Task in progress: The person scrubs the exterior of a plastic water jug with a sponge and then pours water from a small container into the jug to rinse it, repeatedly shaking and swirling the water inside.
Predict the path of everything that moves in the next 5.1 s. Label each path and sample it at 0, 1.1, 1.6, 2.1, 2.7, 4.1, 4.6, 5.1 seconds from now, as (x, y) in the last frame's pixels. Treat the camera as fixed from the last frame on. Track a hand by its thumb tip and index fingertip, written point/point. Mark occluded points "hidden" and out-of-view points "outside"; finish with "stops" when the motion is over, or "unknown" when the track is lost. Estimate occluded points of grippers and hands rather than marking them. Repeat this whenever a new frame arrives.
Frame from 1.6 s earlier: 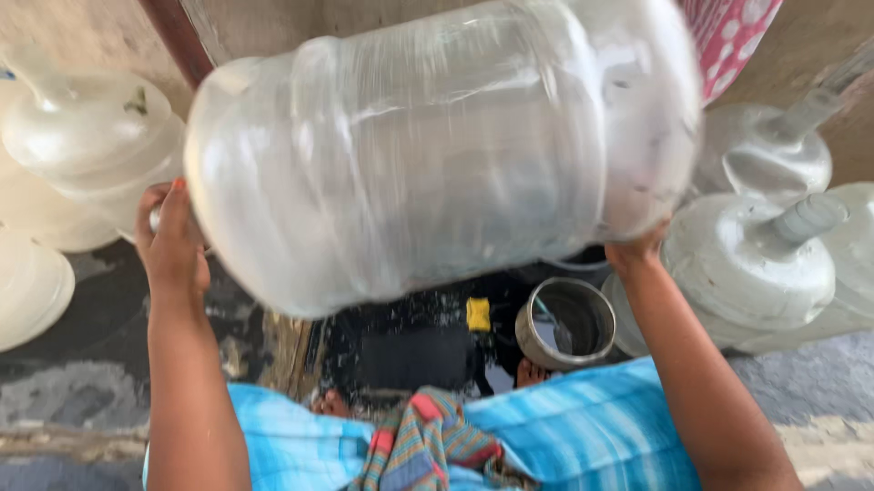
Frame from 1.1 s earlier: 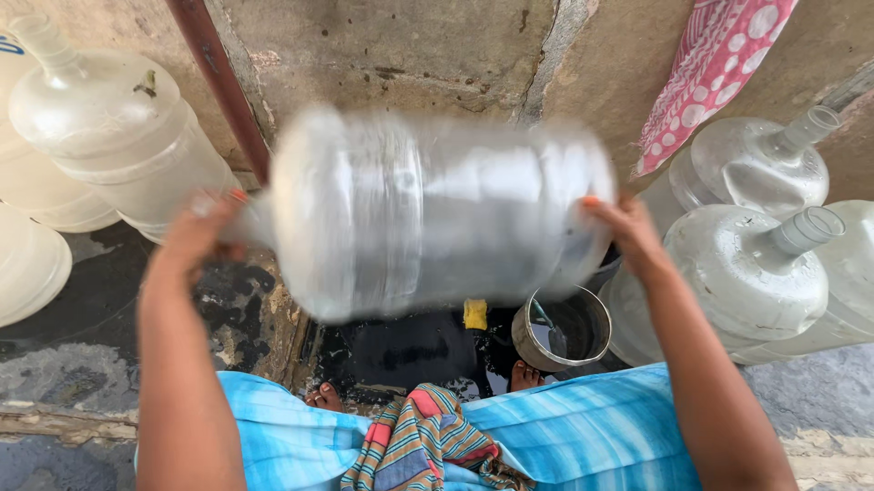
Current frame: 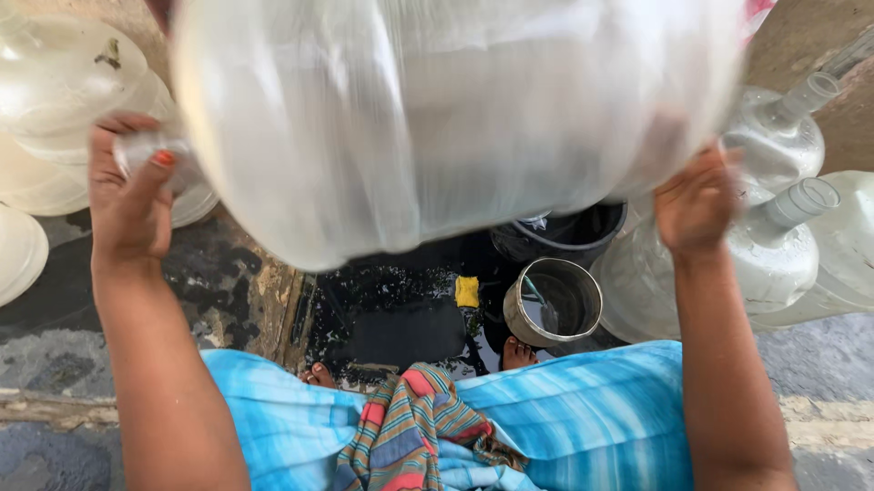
large clear plastic water jug: (444, 106) (503, 108) (450, 221) (479, 126) (437, 250) (482, 138) (456, 224) (483, 141)
left hand: (166, 163)/(146, 139) (194, 129)/(194, 135) (265, 179)/(265, 217) (190, 142)/(175, 131) (283, 210)/(260, 248) (220, 151)/(213, 163) (287, 190)/(279, 219) (204, 138)/(202, 140)
right hand: (716, 154)/(687, 126) (726, 165)/(697, 122) (599, 164)/(587, 188) (701, 161)/(675, 120) (561, 193)/(572, 218) (690, 160)/(654, 127) (592, 164)/(584, 184) (722, 180)/(699, 129)

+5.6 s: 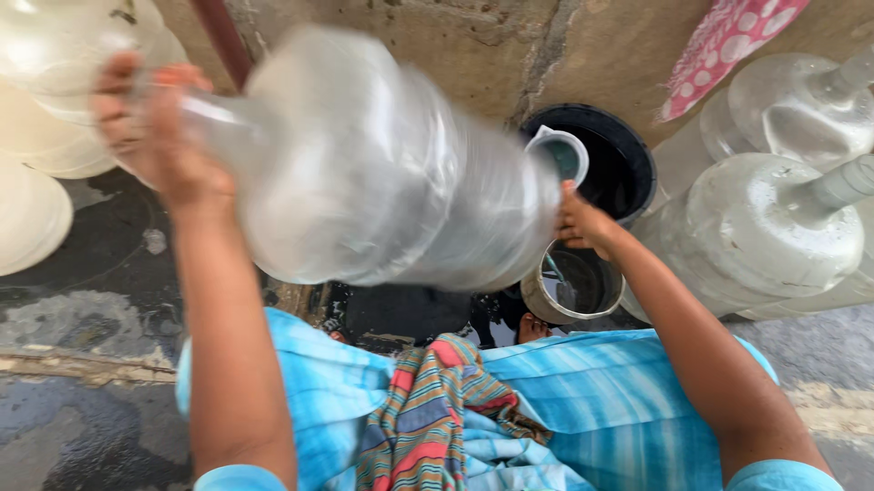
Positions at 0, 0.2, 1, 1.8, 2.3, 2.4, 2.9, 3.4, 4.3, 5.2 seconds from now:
large clear plastic water jug: (382, 177) (359, 226) (440, 64) (407, 148) (448, 77) (436, 103) (505, 72) (459, 222) (435, 207) (443, 156)
left hand: (196, 92)/(152, 70) (406, 142)/(377, 104) (174, 68)/(166, 62) (259, 135)/(241, 103) (279, 137)/(202, 31) (288, 103)/(252, 51) (161, 123)/(189, 37) (348, 155)/(301, 169) (329, 152)/(277, 176) (322, 128)/(275, 127)
right hand: (568, 182)/(557, 201) (501, 214)/(507, 185) (561, 78)/outside (613, 156)/(590, 164) (659, 118)/(633, 116) (635, 147)/(614, 148) (793, 126)/(750, 123) (639, 168)/(629, 220) (608, 162)/(595, 202) (636, 143)/(619, 159)

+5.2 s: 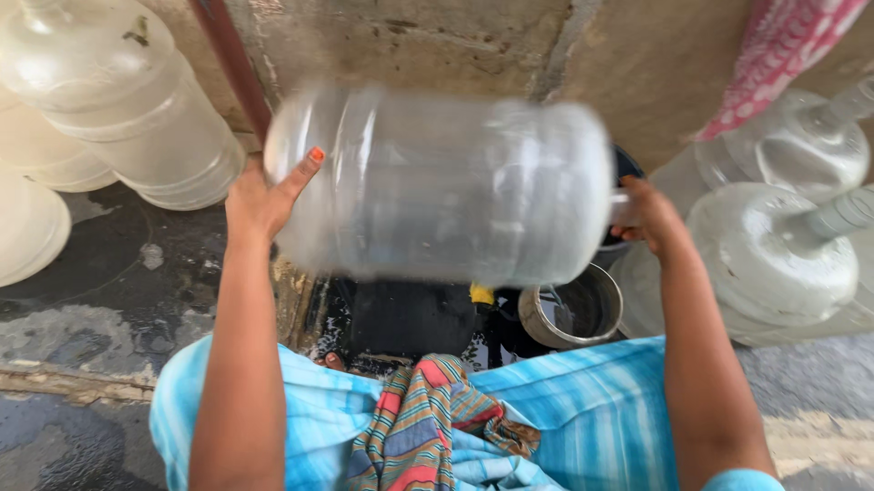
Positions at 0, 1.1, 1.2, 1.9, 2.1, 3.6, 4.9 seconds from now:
large clear plastic water jug: (442, 187) (442, 242) (438, 180) (450, 207) (446, 178) (465, 134) (446, 209)
left hand: (325, 162)/(279, 158) (334, 193)/(290, 217) (297, 171)/(263, 160) (329, 181)/(289, 176) (311, 176)/(281, 158) (316, 118)/(264, 75) (322, 170)/(295, 182)
right hand: (631, 177)/(614, 191) (609, 193)/(601, 233) (642, 165)/(622, 184) (651, 173)/(620, 212) (635, 197)/(641, 166) (723, 149)/(666, 165) (633, 184)/(613, 204)

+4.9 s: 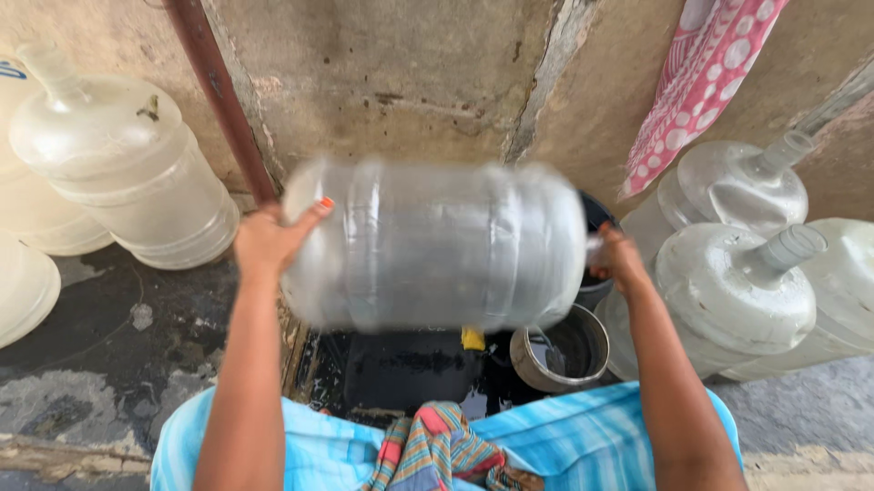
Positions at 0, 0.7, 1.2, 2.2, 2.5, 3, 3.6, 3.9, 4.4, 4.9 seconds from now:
large clear plastic water jug: (437, 245) (435, 249) (468, 147) (429, 161) (447, 181) (465, 143) (435, 277) (442, 157) (449, 217) (430, 165)
left hand: (322, 210)/(296, 223) (323, 207)/(278, 193) (285, 220)/(243, 151) (291, 271)/(179, 154) (313, 195)/(278, 163) (266, 197)/(224, 140) (331, 219)/(289, 243) (228, 202)/(223, 149) (316, 197)/(288, 179) (222, 232)/(227, 179)
right hand: (608, 220)/(591, 238) (593, 254)/(600, 246) (749, 208)/(695, 189) (706, 211)/(660, 189) (665, 209)/(633, 207) (734, 198)/(707, 168) (605, 231)/(603, 278) (704, 212)/(685, 193) (654, 214)/(634, 226) (686, 212)/(663, 198)

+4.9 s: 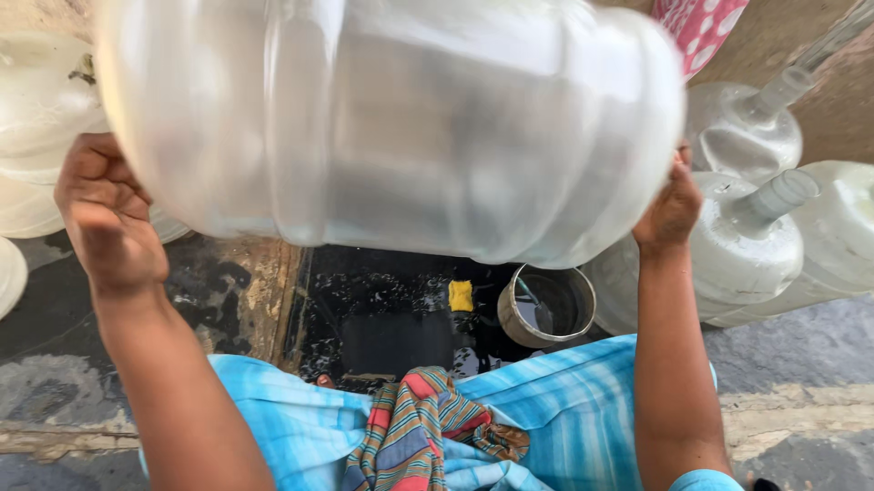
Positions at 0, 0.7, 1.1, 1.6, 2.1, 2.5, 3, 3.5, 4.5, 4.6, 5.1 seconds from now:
large clear plastic water jug: (396, 123) (408, 273) (446, 113) (423, 245) (455, 138) (422, 233) (413, 97) (416, 241) (418, 243) (416, 174) (427, 126)
left hand: (159, 213)/(165, 152) (298, 211)/(259, 228) (229, 215)/(190, 121) (307, 202)/(262, 208) (284, 251)/(184, 143) (298, 196)/(243, 183) (219, 244)/(87, 114) (302, 178)/(258, 203) (295, 194)/(267, 216) (258, 190)/(230, 166) (264, 200)/(195, 111)
right hand: (677, 158)/(652, 145) (566, 218)/(579, 265) (719, 153)/(686, 126) (615, 185)/(591, 240) (749, 158)/(705, 131) (598, 196)/(589, 218) (725, 142)/(663, 120) (587, 190)/(579, 228) (597, 185)/(587, 222) (641, 161)/(624, 165) (666, 148)/(633, 135)

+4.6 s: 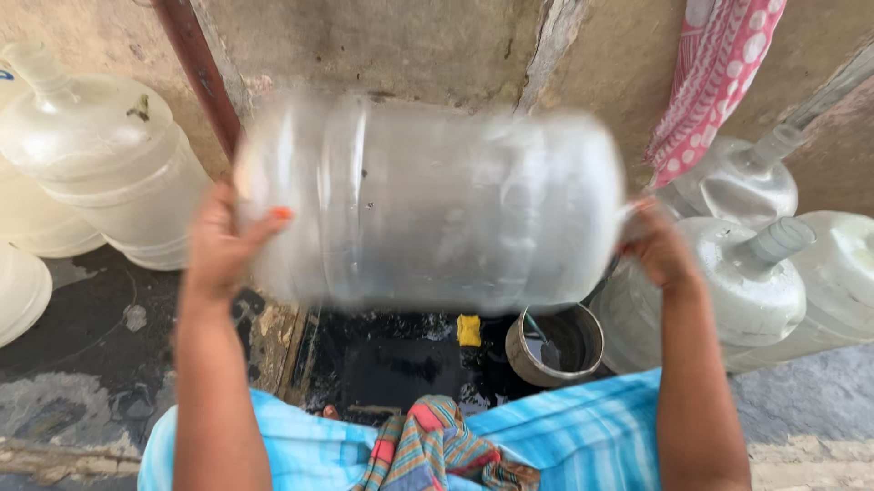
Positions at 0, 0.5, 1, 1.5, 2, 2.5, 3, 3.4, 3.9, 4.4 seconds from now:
large clear plastic water jug: (432, 205) (445, 161) (446, 175) (452, 197) (441, 132) (423, 236) (430, 134) (435, 196) (460, 135) (435, 251)
left hand: (288, 214)/(263, 191) (300, 222)/(245, 142) (231, 185)/(241, 189) (317, 203)/(279, 182) (233, 224)/(195, 149) (309, 204)/(275, 195) (269, 230)/(155, 146) (313, 202)/(266, 175) (180, 226)/(208, 154) (324, 220)/(285, 211)
right hand: (645, 200)/(628, 204) (668, 188)/(636, 175) (691, 189)/(656, 199) (691, 189)/(646, 198) (718, 189)/(696, 163) (621, 211)/(587, 244) (722, 186)/(676, 177) (640, 200)/(600, 230) (756, 191)/(722, 169) (626, 215)/(601, 247)

